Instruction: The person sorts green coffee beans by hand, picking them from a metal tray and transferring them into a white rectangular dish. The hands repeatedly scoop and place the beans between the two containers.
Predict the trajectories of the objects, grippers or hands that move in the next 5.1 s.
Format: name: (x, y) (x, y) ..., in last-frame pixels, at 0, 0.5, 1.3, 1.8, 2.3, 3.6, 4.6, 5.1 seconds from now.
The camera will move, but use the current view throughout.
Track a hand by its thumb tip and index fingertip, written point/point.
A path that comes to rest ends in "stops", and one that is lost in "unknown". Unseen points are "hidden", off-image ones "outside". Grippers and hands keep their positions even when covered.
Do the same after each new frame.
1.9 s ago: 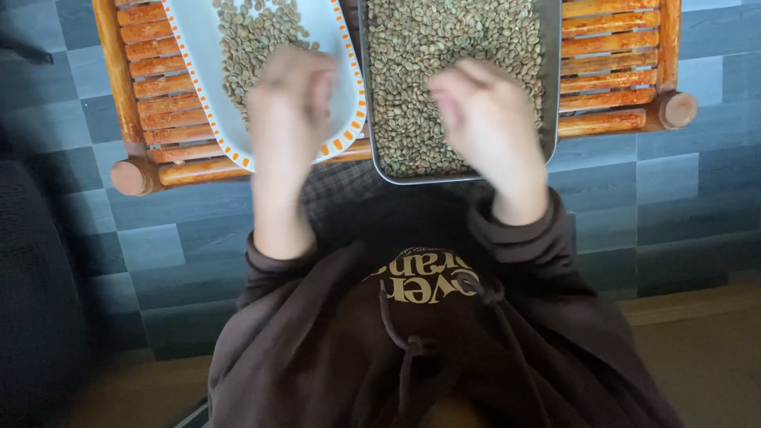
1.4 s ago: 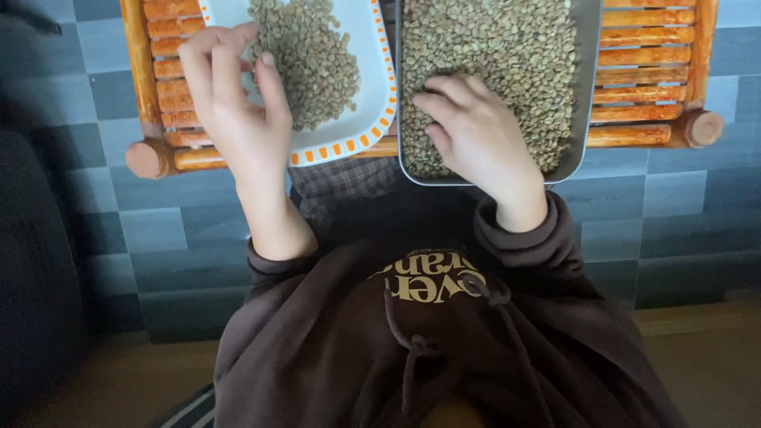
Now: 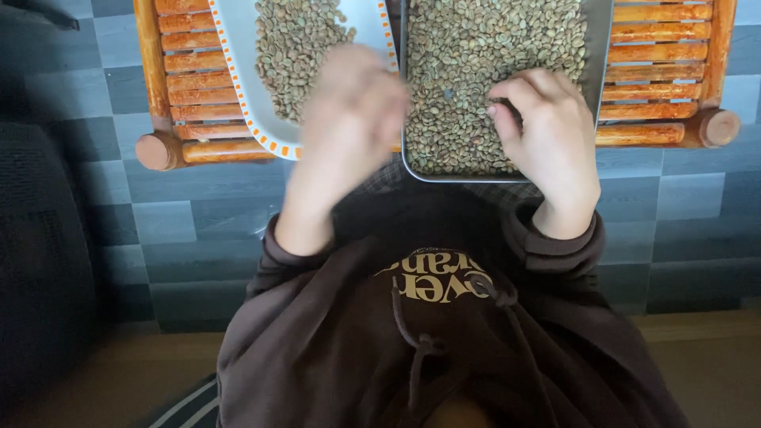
left hand: (399, 106)/(401, 93) (453, 94)/(446, 93) (415, 89)/(421, 83) (477, 118)/(473, 101) (301, 72)/(315, 22) (361, 104)/(362, 86) (346, 52)/(333, 18) (450, 102)/(449, 94)
right hand: (500, 106)/(495, 95) (471, 115)/(471, 109) (466, 106)/(458, 104) (435, 71)/(435, 47) (466, 125)/(458, 109) (426, 90)/(405, 47) (483, 89)/(473, 82) (480, 67)/(477, 34)

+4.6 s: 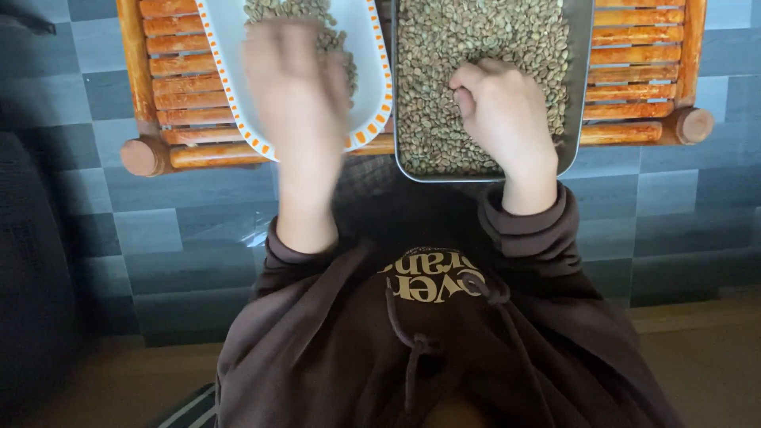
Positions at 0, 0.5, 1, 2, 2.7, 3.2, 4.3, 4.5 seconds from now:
left hand: (333, 57)/(319, 25) (438, 105)/(437, 97) (485, 153)/(494, 138) (450, 106)/(452, 97) (265, 55)/(263, 37) (397, 86)/(401, 76) (389, 65)/(392, 41) (438, 95)/(448, 78)
right hand: (470, 91)/(460, 85) (466, 71)/(462, 38) (514, 88)/(506, 73) (525, 103)/(523, 97) (411, 74)/(404, 49) (440, 110)/(437, 115) (478, 97)/(475, 95) (490, 97)/(483, 94)

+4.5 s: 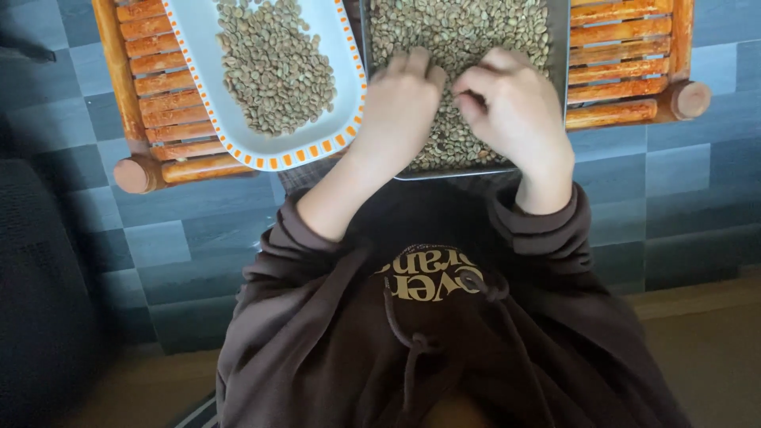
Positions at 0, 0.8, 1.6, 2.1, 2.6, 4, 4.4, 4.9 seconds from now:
left hand: (418, 96)/(426, 79) (397, 63)/(380, 71) (415, 88)/(421, 75) (382, 88)/(385, 65) (423, 100)/(421, 101) (432, 110)/(449, 81) (306, 50)/(305, 29) (398, 98)/(405, 83)
right hand: (470, 95)/(461, 92) (450, 71)/(449, 59) (469, 93)/(470, 84) (449, 101)/(441, 89) (482, 79)/(480, 80) (492, 52)/(481, 59) (460, 87)/(454, 79) (478, 77)/(466, 64)

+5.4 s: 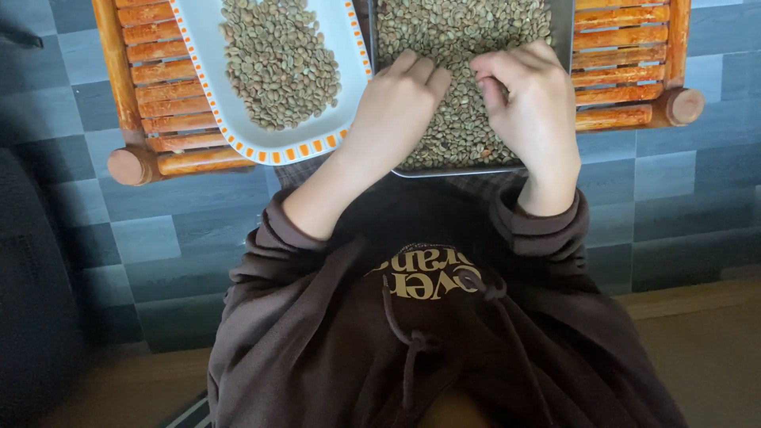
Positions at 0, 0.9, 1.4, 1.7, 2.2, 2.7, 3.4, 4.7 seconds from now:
left hand: (430, 93)/(434, 85) (424, 111)/(420, 108) (429, 110)/(425, 115) (434, 107)/(431, 112) (438, 115)/(432, 96) (266, 77)/(253, 41) (418, 98)/(416, 95) (428, 86)/(432, 70)
right hand: (488, 77)/(476, 68) (459, 57)/(447, 50) (460, 127)/(458, 108) (458, 120)/(455, 120) (402, 69)/(393, 45) (431, 140)/(421, 116) (481, 120)/(473, 118) (500, 85)/(490, 84)

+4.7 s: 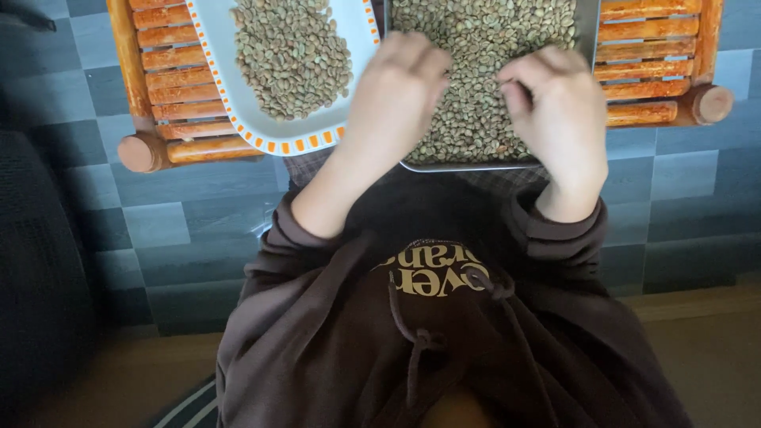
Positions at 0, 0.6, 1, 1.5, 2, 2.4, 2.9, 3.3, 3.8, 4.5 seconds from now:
left hand: (440, 79)/(445, 63) (456, 94)/(455, 87) (401, 84)/(413, 61) (242, 59)/(237, 47) (309, 64)/(319, 39) (285, 72)/(273, 40) (448, 119)/(448, 112) (463, 118)/(459, 99) (455, 108)/(452, 111) (461, 129)/(458, 111)
right hand: (514, 81)/(504, 79) (479, 106)/(477, 88) (493, 90)/(480, 81) (411, 89)/(400, 51) (469, 118)/(459, 100) (478, 100)/(465, 92) (508, 84)/(496, 67) (432, 69)/(429, 33) (485, 110)/(480, 96) (449, 59)/(439, 36)

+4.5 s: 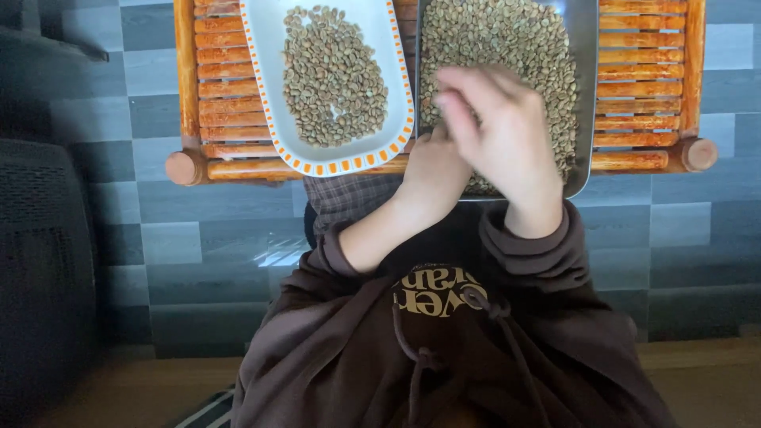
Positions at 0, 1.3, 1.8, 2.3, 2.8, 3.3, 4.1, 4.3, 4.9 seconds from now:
left hand: (459, 156)/(456, 140) (388, 86)/(384, 63) (449, 123)/(449, 112) (392, 97)/(404, 82) (435, 130)/(438, 118) (445, 118)/(444, 113) (455, 123)/(461, 111) (447, 132)/(451, 124) (325, 94)/(341, 53)
right hand: (447, 91)/(439, 73) (493, 115)/(488, 103) (484, 130)/(475, 119) (495, 121)/(483, 113) (428, 95)/(423, 53) (480, 137)/(475, 120) (470, 139)/(468, 121) (476, 133)/(476, 126) (478, 106)/(468, 103)

